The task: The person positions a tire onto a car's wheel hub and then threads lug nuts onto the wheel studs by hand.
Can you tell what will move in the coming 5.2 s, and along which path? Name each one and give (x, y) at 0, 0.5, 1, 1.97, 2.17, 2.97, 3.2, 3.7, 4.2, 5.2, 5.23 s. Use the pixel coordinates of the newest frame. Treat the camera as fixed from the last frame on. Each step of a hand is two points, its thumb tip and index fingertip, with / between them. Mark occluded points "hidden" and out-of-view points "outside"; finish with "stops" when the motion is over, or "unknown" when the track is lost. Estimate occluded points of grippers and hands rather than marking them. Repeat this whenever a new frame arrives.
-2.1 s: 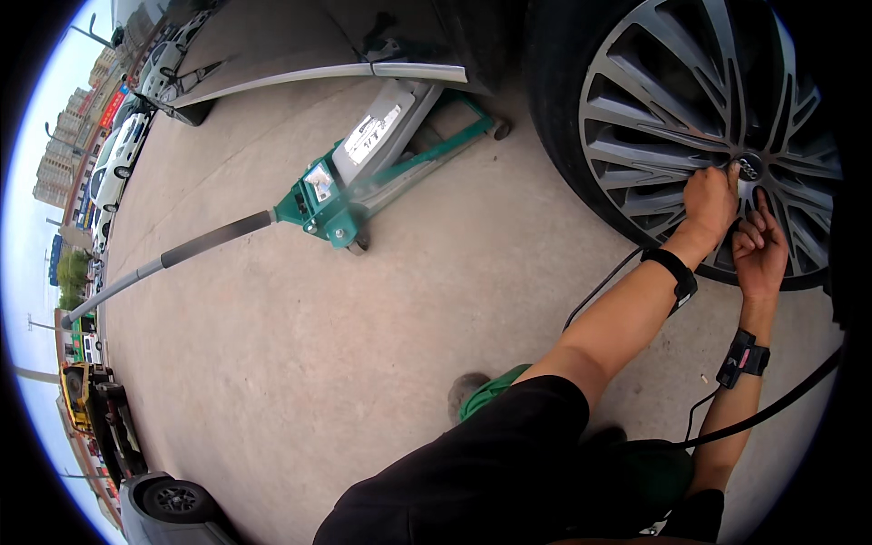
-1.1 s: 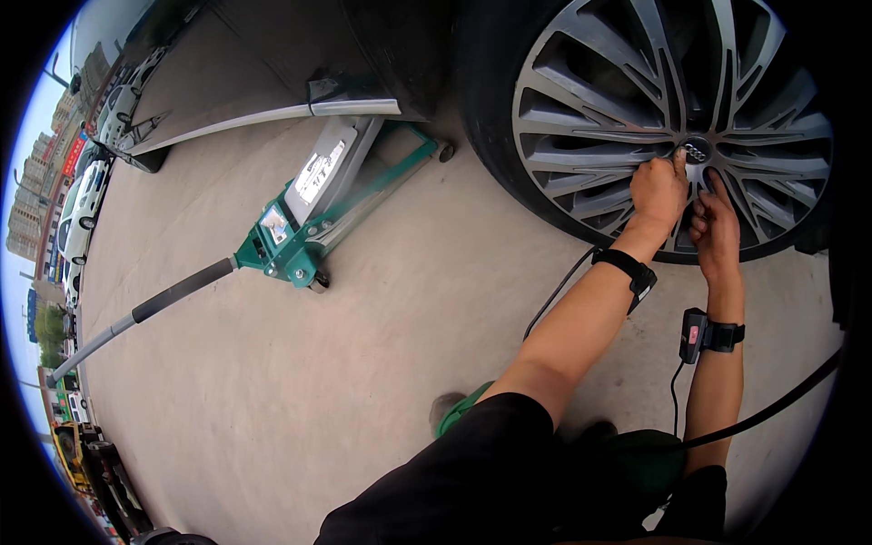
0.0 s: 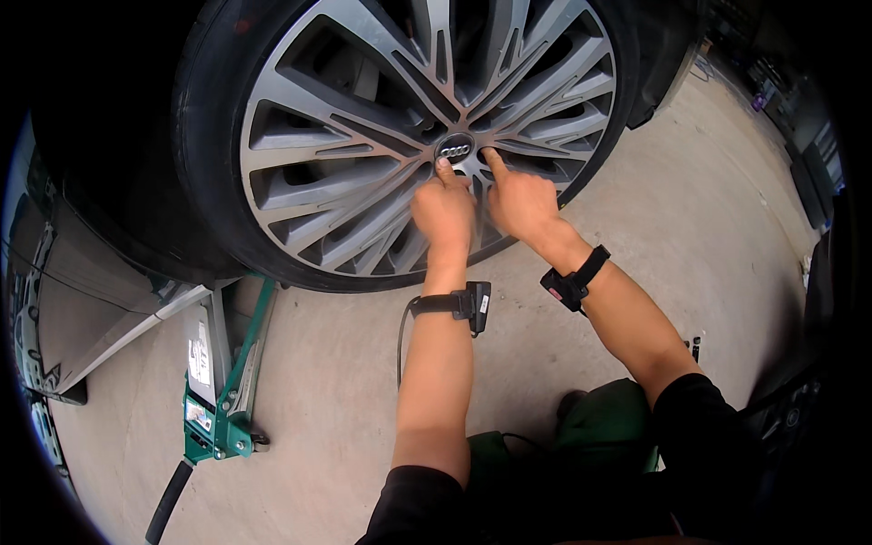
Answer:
left hand: (444, 159)/(464, 185) (437, 160)/(456, 186) (437, 162)/(459, 188) (436, 161)/(457, 186) (437, 159)/(456, 185) (439, 161)/(459, 187) (438, 158)/(456, 184) (438, 158)/(456, 184) (472, 193)/(455, 206) (462, 209)/(460, 208) (463, 210)/(460, 208)
right hand: (498, 192)/(492, 147) (503, 197)/(490, 156) (483, 191)/(478, 145) (480, 191)/(476, 151) (477, 189)/(472, 158) (496, 195)/(485, 154) (491, 174)/(476, 150) (489, 186)/(480, 154) (674, 346)/(669, 347) (667, 364)/(675, 363) (665, 360)/(673, 358)

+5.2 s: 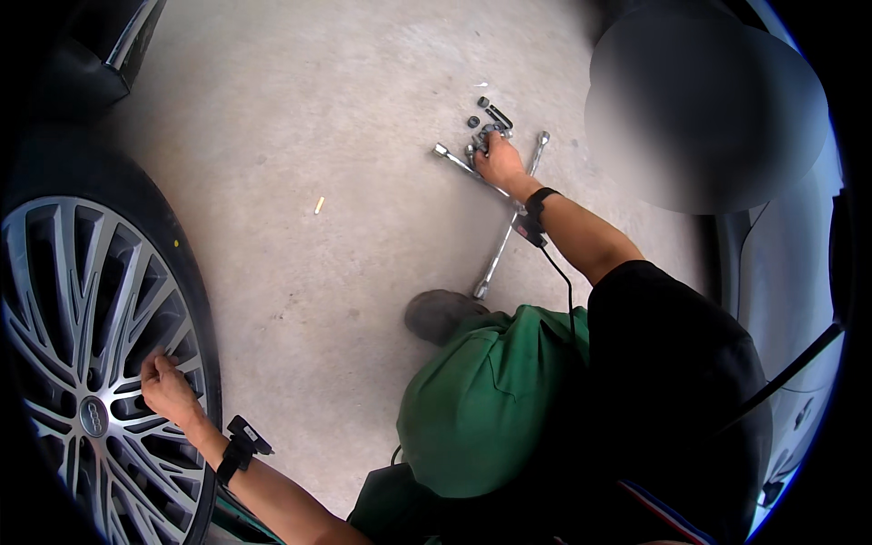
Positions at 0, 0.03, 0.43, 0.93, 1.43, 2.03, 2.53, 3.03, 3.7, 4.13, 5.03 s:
silver lug bolt: hidden hidden hidden (143, 338) (129, 390) (119, 371) (122, 389) (121, 380) (120, 374) (118, 385) (114, 337)
silver lug bolt: hidden hidden hidden (170, 350) (170, 385) (189, 414) (183, 427) (184, 425) (189, 422) (185, 419) (179, 405)
left hand: (159, 358)/(160, 350) (159, 358)/(160, 349) (155, 359)/(157, 344) (135, 347)/(145, 311) (160, 384)/(160, 368) (180, 406)/(183, 401) (175, 418)/(177, 413) (177, 416)/(179, 411) (178, 415)/(178, 411) (174, 411)/(175, 407) (164, 386)/(164, 385)
right hand: (480, 153)/(488, 141) (474, 153)/(481, 139) (457, 146)/(460, 132) (149, 344)/(155, 337) (132, 388)/(146, 385) (123, 378)/(125, 355) (137, 398)/(129, 385) (156, 386)/(127, 374) (152, 386)/(121, 369) (128, 392)/(116, 377) (144, 358)/(125, 338)

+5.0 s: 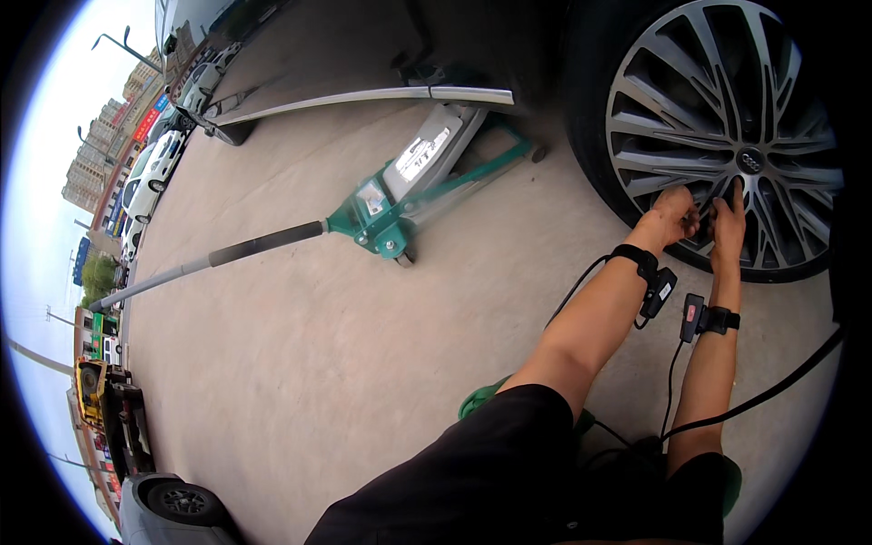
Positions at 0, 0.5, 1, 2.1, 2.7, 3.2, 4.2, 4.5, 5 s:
silver lug bolt: (680, 212) (690, 216) (681, 210) hidden hidden hidden (689, 184) stops
left hand: (692, 202)/(692, 203) (697, 198)/(695, 208) (686, 195)/(686, 207) (687, 200)/(688, 211) (689, 203)/(691, 212) (698, 190)/(697, 198) (690, 183)/(691, 195) stops

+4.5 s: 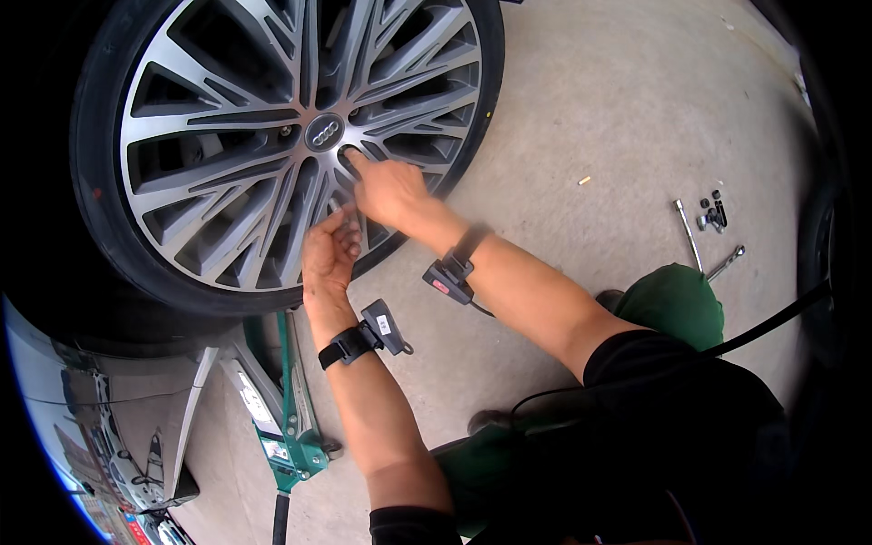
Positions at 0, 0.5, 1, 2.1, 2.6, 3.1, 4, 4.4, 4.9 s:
silver lug bolt: (338, 208) (337, 207) (340, 204) (342, 205) (340, 202) (338, 148) (323, 99) stops
left hand: (339, 209)/(352, 207) (340, 209)/(353, 207) (341, 206)/(356, 205) (345, 207)/(358, 205) (341, 201)/(353, 199) (327, 150)/(354, 144) (310, 197)/(325, 181) stops
right hand: (367, 186)/(352, 152) (370, 185)/(353, 152) (352, 168)/(344, 152) (350, 174)/(340, 152) (356, 170)/(344, 157) (345, 159)/(345, 142) (335, 121)/(335, 103) (348, 150)/(341, 104) (326, 130)/(318, 95)

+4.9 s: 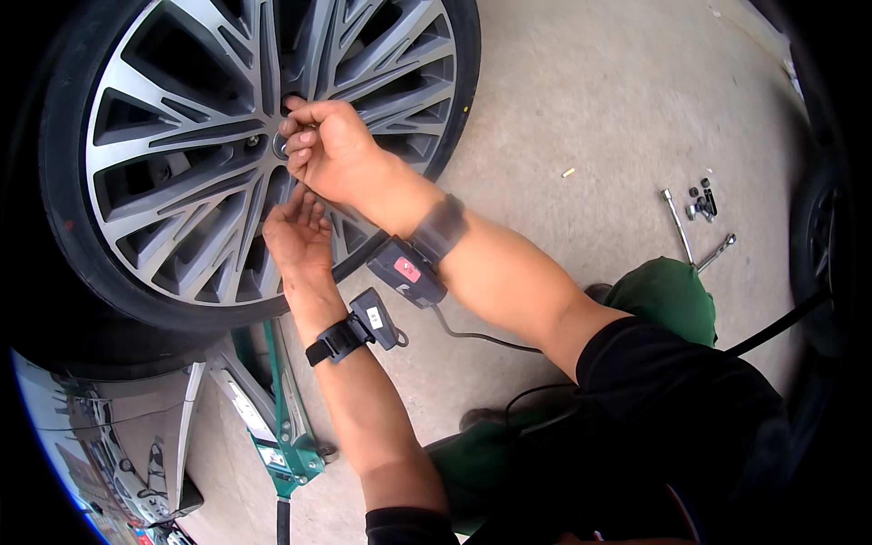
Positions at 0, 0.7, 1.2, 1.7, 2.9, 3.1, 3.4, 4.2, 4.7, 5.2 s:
right hand: (296, 137)/(287, 100) (296, 134)/(290, 111) (300, 99)/(300, 102) (317, 144)/(313, 103) (299, 120)/(294, 98) (314, 141)/(299, 99) (319, 130)/(304, 96) (320, 133)/(303, 97) (335, 134)/(309, 98) (342, 136)/(316, 97)

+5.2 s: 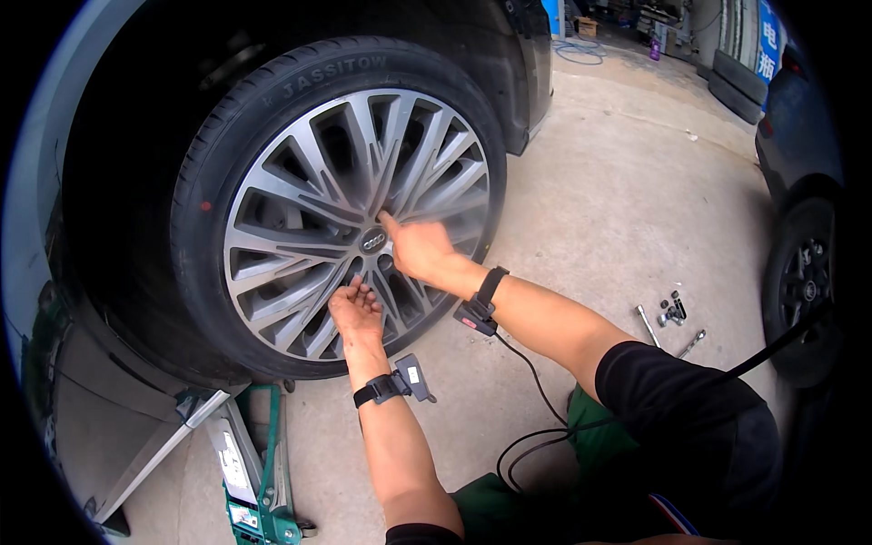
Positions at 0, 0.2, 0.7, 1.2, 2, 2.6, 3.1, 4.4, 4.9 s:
right hand: (403, 248)/(389, 214) (384, 242)/(377, 210) (396, 242)/(382, 209) (386, 244)/(379, 210) (385, 221)/(374, 220) (398, 234)/(389, 208) (386, 226)/(378, 215) (391, 207)/(381, 213) (398, 235)/(389, 209)

